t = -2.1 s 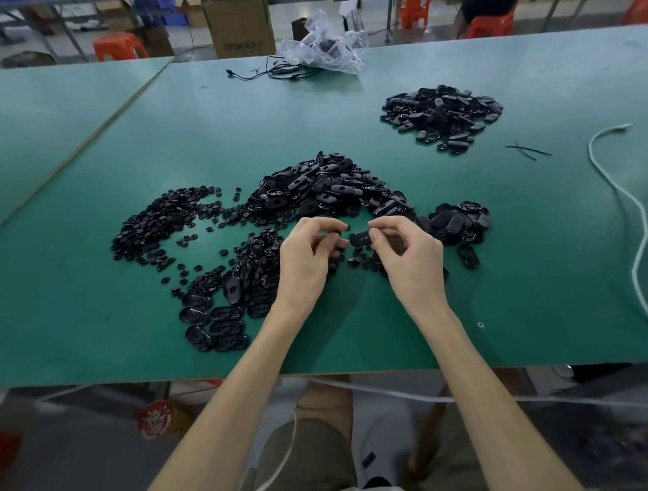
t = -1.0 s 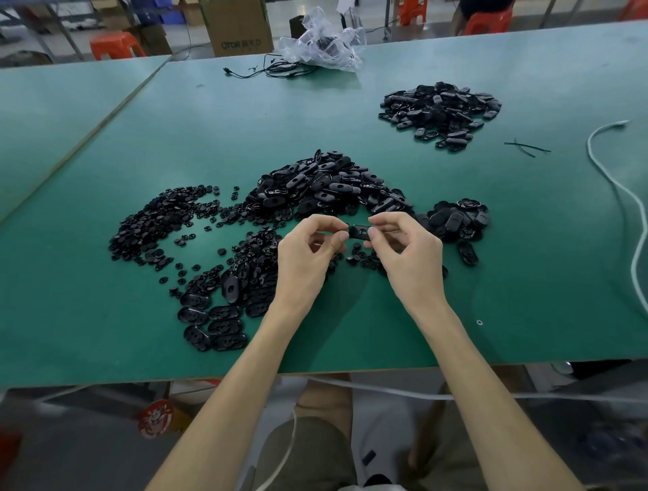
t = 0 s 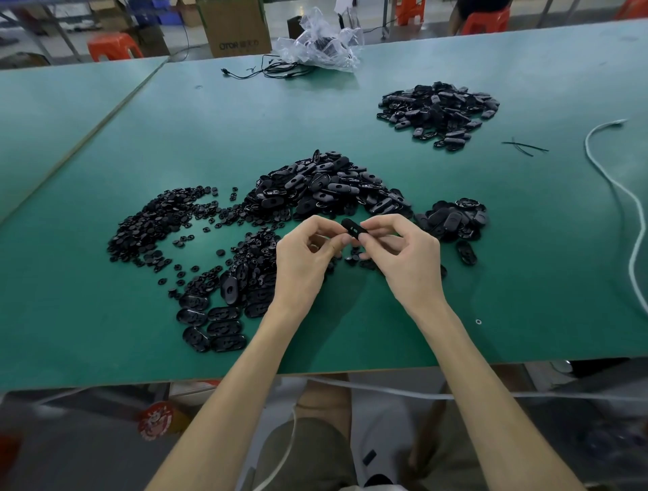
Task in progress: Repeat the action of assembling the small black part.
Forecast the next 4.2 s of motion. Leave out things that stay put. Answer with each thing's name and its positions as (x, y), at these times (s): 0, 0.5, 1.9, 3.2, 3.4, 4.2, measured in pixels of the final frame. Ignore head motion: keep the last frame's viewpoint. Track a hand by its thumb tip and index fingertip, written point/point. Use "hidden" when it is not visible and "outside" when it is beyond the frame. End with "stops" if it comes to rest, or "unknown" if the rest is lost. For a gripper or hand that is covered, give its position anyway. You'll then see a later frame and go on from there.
black oval plastic shell: (353, 229) (353, 234) (349, 235) (352, 236) (348, 238) (344, 242)

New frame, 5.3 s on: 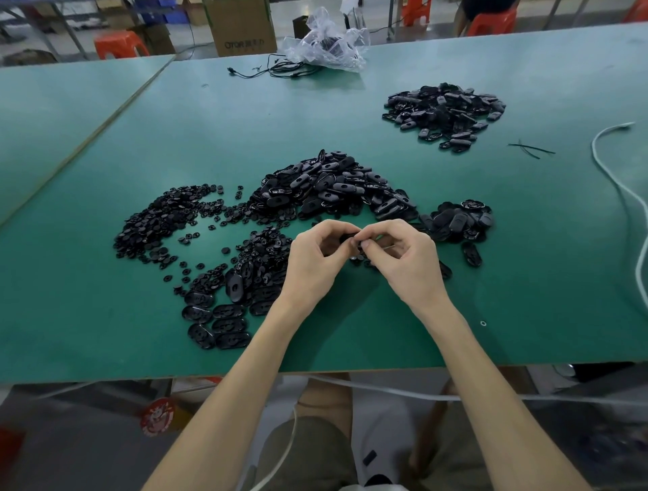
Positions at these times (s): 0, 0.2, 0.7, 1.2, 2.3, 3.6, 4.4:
black oval plastic shell: (349, 240) (352, 238) (458, 221) hidden hidden hidden hidden
black oval plastic shell: hidden hidden (392, 238) (392, 238) (384, 234) (366, 236) (363, 239)
left hand: (355, 243)/(356, 234) (355, 240)/(357, 230) (345, 247)/(356, 232) (348, 249)/(360, 241) (337, 247)/(351, 236) (355, 245)/(352, 242) (355, 240)/(354, 240)
right hand: (367, 244)/(359, 239) (370, 241)/(361, 236) (438, 229)/(472, 206) (411, 229)/(413, 204) (391, 237)/(387, 218) (375, 239)/(374, 222) (372, 237)/(370, 223)

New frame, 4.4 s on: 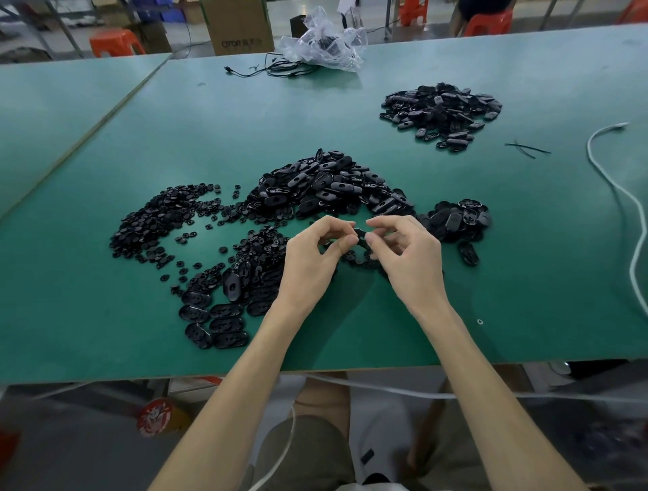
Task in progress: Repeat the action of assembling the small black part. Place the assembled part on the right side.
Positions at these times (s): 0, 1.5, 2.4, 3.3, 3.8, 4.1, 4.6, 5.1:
left hand: (353, 239)/(352, 239) (346, 232)/(343, 235) (348, 237)/(350, 236) (347, 239)/(338, 219) (347, 243)/(355, 232) (347, 238)/(350, 226) (359, 247)/(361, 231) (359, 240)/(361, 235)
right hand: (370, 236)/(368, 222) (371, 233)/(372, 232) (366, 235)/(368, 231) (364, 237)/(364, 240) (369, 233)/(367, 237) (362, 237)/(360, 239) (371, 234)/(369, 234) (383, 224)/(381, 227)

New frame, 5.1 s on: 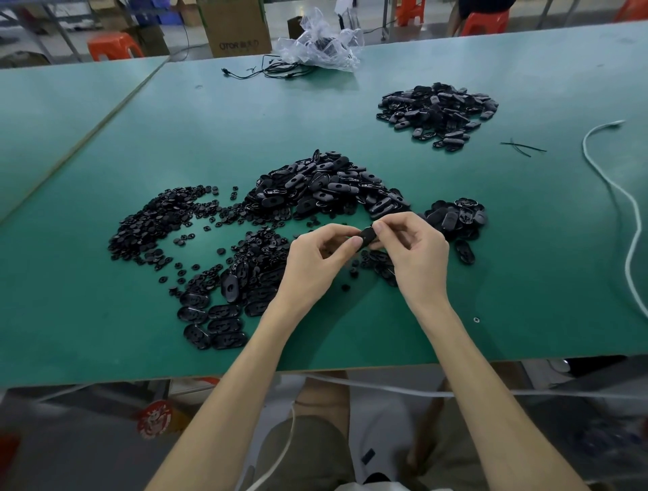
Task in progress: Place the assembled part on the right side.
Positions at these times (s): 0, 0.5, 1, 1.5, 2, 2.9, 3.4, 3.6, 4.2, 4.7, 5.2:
black oval plastic shell: (367, 236) (352, 225) (358, 229) (361, 231) (353, 228) (334, 220) (355, 233) (356, 233) (358, 234) (348, 237) (349, 237)
left hand: (357, 240)/(358, 235) (345, 236)/(345, 229) (351, 238)/(351, 234) (356, 243)/(356, 235) (349, 239)/(350, 232) (330, 228)/(332, 231) (349, 243)/(349, 238) (351, 243)/(350, 238) (350, 241)/(348, 238) (346, 244)/(346, 243) (347, 242)/(350, 237)
right hand: (379, 224)/(377, 227) (369, 232)/(366, 231) (364, 235)/(365, 238) (367, 234)/(370, 241) (365, 236)/(362, 229) (352, 253)/(345, 219) (359, 236)/(358, 221) (360, 236)/(358, 226) (364, 237)/(358, 223) (356, 240)/(351, 230) (360, 238)/(356, 229)

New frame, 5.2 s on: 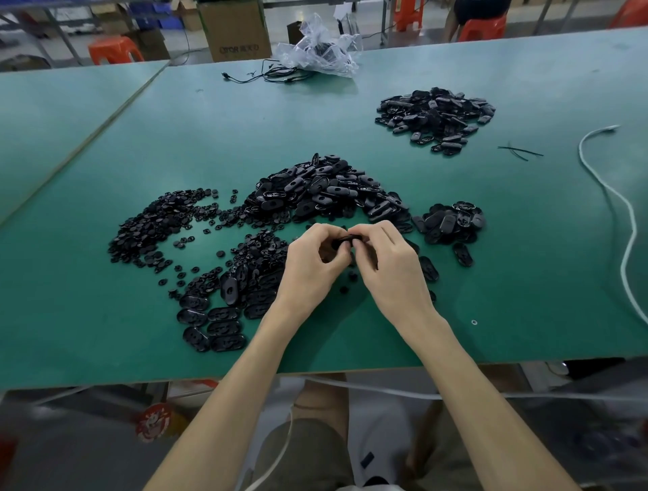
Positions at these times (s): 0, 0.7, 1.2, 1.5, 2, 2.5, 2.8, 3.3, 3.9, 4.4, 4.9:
black oval plastic shell: (347, 239) (343, 232) (375, 209) hidden hidden hidden hidden hidden hidden hidden hidden
black oval plastic shell: hidden hidden hidden (390, 243) (392, 241) (394, 240) (396, 240) (368, 236) (355, 237) (351, 238) (360, 235)
tiny black button insert: hidden hidden hidden hidden hidden (356, 258) (354, 258) (342, 236) (343, 237) (342, 235) (348, 235)
left hand: (346, 244)/(348, 240) (340, 233)/(343, 230) (338, 231)/(344, 224) (347, 250)/(354, 239) (353, 252)/(352, 241) (353, 256)/(351, 255) (352, 254)/(350, 257) (337, 241)/(339, 237) (343, 243)/(340, 235) stops
right hand: (358, 240)/(354, 231) (364, 241)/(344, 216) (385, 230)/(380, 197) (417, 231)/(460, 201) (390, 239)/(392, 224) (393, 238)/(389, 231) (398, 243)/(393, 227) (375, 238)/(373, 226) (367, 242)/(360, 229) (355, 248)/(353, 231) (362, 244)/(353, 221)

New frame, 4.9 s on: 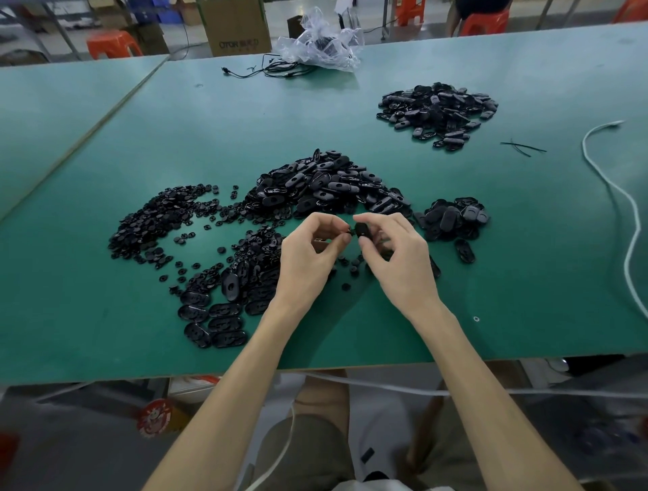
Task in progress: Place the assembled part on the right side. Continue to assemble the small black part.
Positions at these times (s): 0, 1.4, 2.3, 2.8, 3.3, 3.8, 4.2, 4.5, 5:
black oval plastic shell: (362, 231) (354, 233) (345, 231) (353, 235) (355, 236) (359, 240) (360, 239) (357, 235) (352, 235)
left hand: (347, 238)/(345, 232) (345, 238)/(343, 233) (345, 234)/(339, 222) (348, 234)/(354, 221) (349, 244)/(353, 220) (355, 249)/(353, 229) (353, 248)/(351, 222) (341, 240)/(348, 221) (351, 241)/(353, 234)
right hand: (364, 240)/(355, 217) (359, 240)/(352, 225) (358, 241)/(356, 235) (348, 249)/(358, 252) (367, 231)/(366, 230) (367, 231)/(363, 228) (371, 232)/(363, 225) (374, 233)/(367, 226) (368, 235)/(363, 228)

